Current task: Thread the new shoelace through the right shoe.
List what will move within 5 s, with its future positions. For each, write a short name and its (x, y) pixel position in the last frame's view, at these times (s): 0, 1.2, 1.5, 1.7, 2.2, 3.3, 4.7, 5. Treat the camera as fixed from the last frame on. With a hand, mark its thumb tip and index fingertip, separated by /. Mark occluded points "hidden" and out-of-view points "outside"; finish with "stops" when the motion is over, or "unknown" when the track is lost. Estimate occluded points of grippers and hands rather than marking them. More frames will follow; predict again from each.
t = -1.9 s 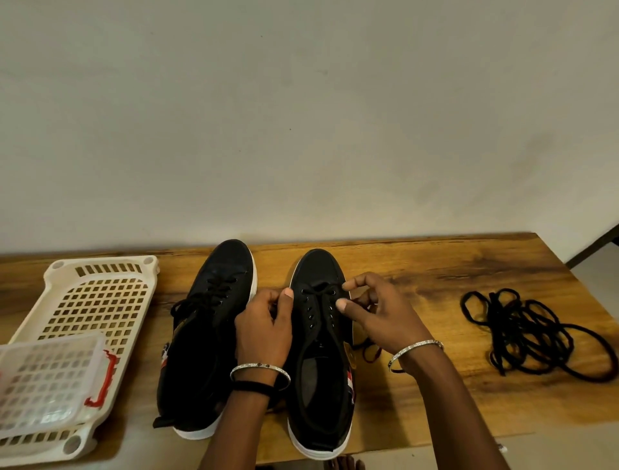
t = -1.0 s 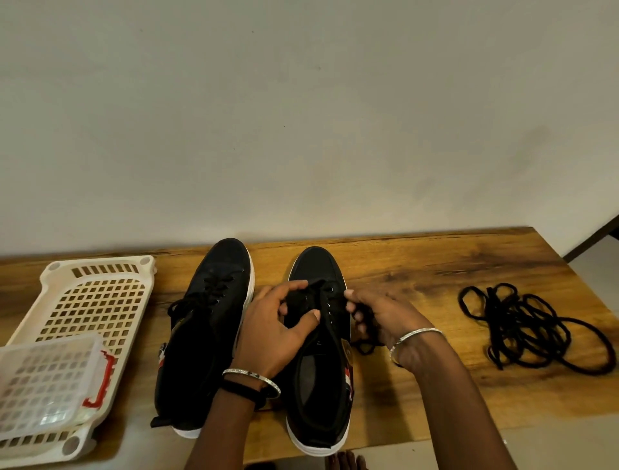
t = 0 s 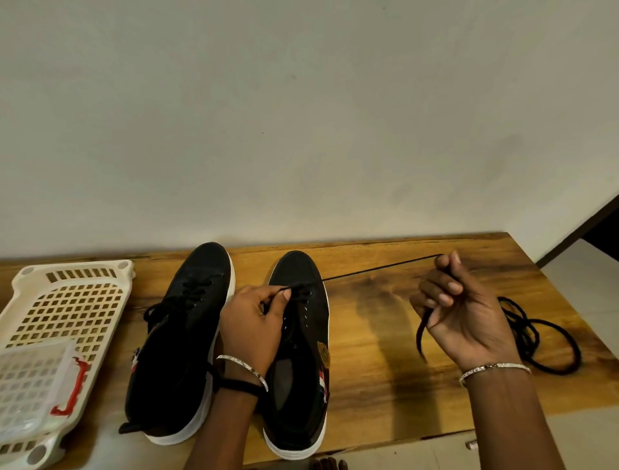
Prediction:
black sneaker with white sole: (298, 351) (298, 351) (298, 351) (287, 359) (288, 355) (289, 353) stops
black shoelace: (334, 277) (316, 293) (305, 291) (300, 291) (290, 299) (284, 295) (270, 298) (280, 297)
left hand: (286, 289)/(287, 285) (279, 288)/(275, 257) (283, 299)/(274, 286) (303, 337)/(285, 306) (268, 313)/(281, 307) (267, 302)/(271, 307) (265, 278)/(250, 276) (271, 299)/(262, 313)
right hand: (449, 252)/(441, 262) (406, 253)/(401, 237) (327, 283)/(323, 281) (305, 298)/(308, 292) (288, 305)/(297, 301) (283, 310)/(280, 292) (314, 306)/(330, 311) (302, 319)/(317, 321)

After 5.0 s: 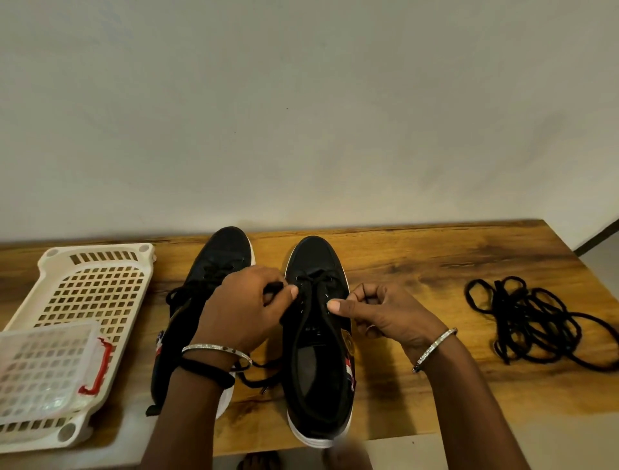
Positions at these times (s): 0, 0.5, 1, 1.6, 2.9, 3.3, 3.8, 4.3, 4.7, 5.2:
left hand: (296, 284)/(287, 299) (280, 258)/(270, 274) (300, 292)/(297, 295) (294, 300)/(298, 297) (303, 296)/(297, 300) (295, 291)/(292, 299) (296, 300)/(292, 306) (290, 290)/(287, 299) (300, 298)/(300, 288) (294, 289)/(294, 306)
right hand: (330, 306)/(344, 309) (333, 298)/(341, 295) (321, 289)/(317, 284) (318, 294)/(313, 284) (319, 289)/(314, 283) (323, 295)/(317, 291) (338, 289)/(323, 283) (321, 290)/(314, 282) (322, 287)/(319, 288) (316, 283)/(314, 282)

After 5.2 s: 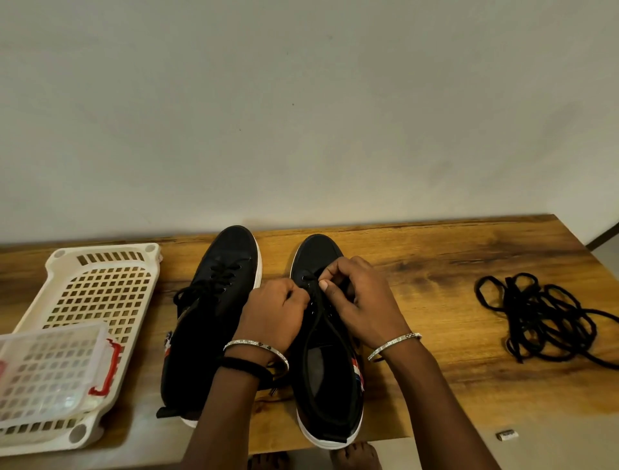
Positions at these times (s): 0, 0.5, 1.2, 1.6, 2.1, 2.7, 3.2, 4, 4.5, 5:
black shoelace: (310, 283) (306, 284) (307, 286) (306, 265) (337, 249) (351, 277) (326, 265) (322, 268) (329, 277) (330, 289)
left hand: (301, 288)/(302, 305) (285, 289)/(282, 315) (293, 262)/(296, 264) (295, 258)/(310, 250) (288, 262)/(284, 263) (299, 256)/(310, 232) (309, 263)/(314, 251) (326, 280)/(327, 259) (318, 271)/(322, 266) (325, 288)/(326, 283)
right hand: (324, 282)/(322, 281) (328, 281)/(325, 280) (319, 276)/(316, 279) (304, 275)/(300, 281) (443, 220)/(440, 237) (373, 255)/(371, 250) (340, 266)/(341, 264) (326, 268)/(327, 264) (346, 293)/(343, 275) (333, 304)/(332, 293)

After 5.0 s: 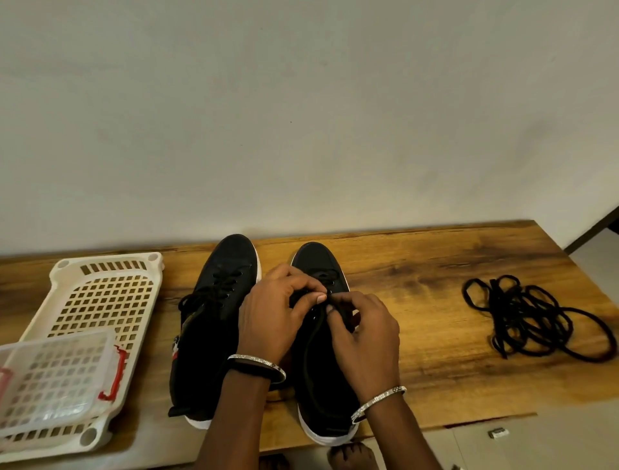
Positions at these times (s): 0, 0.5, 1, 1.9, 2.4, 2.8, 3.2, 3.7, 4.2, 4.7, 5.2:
black shoelace: (328, 293) (327, 289) (325, 286) (324, 288) (356, 301) (324, 289) (349, 288) (323, 288) (322, 288) (334, 293) (358, 286)
left hand: (323, 291)/(324, 287) (322, 290)/(323, 286) (321, 291)/(316, 282) (339, 319)/(301, 245) (341, 318)/(302, 244) (339, 320)/(295, 243) (324, 299)/(299, 264) (304, 292)/(294, 305) (277, 274)/(286, 291) (295, 272)/(290, 282) (352, 285)/(353, 278)
right hand: (331, 307)/(330, 296) (332, 298)/(330, 294) (330, 289)/(328, 291) (346, 308)/(352, 312) (411, 260)/(418, 282) (345, 307)/(348, 313) (386, 283)/(394, 294) (334, 299)/(334, 296) (353, 295)/(348, 299) (355, 299)/(355, 319) (370, 281)/(359, 302)

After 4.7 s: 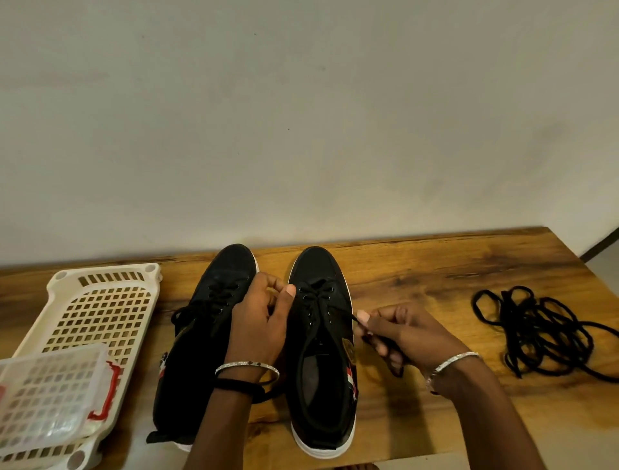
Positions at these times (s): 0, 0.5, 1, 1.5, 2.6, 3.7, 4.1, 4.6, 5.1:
black sneaker with white sole: (320, 349) (320, 349) (320, 349) (320, 349) (322, 345) (325, 340) stops
black shoelace: (334, 307) (358, 301) (360, 277) (370, 294) (319, 295) (317, 294) (315, 295) (315, 294) (294, 303)
left hand: (293, 285)/(287, 296) (353, 300)/(354, 292) (310, 284)/(311, 280) (308, 286)/(301, 276) (299, 315)/(308, 311) (299, 310)/(309, 303) (299, 295)/(308, 303) (302, 295)/(303, 301) (233, 262)/(243, 269)
right hand: (356, 314)/(356, 336) (371, 297)/(360, 319) unknown

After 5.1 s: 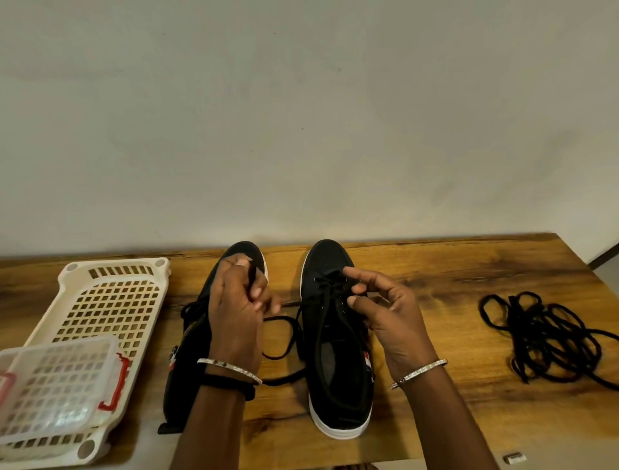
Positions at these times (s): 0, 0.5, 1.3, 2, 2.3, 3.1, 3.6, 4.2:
black shoelace: (305, 301) (312, 288) (320, 292) (326, 291) stops
left hand: (245, 259)/(256, 266) (289, 261)/(300, 279) (299, 283)/(301, 299) (310, 295)/(304, 280) (317, 299)/(318, 300) (315, 297)/(316, 298) (319, 301)/(321, 299) (302, 309)/(315, 312)
right hand: (351, 302)/(345, 272) (374, 297)/(367, 289) (362, 293)/(360, 285) (344, 300)/(340, 293) (342, 295)/(337, 291) (336, 306)/(335, 303) (334, 301)/(332, 301) (344, 310)/(340, 298)

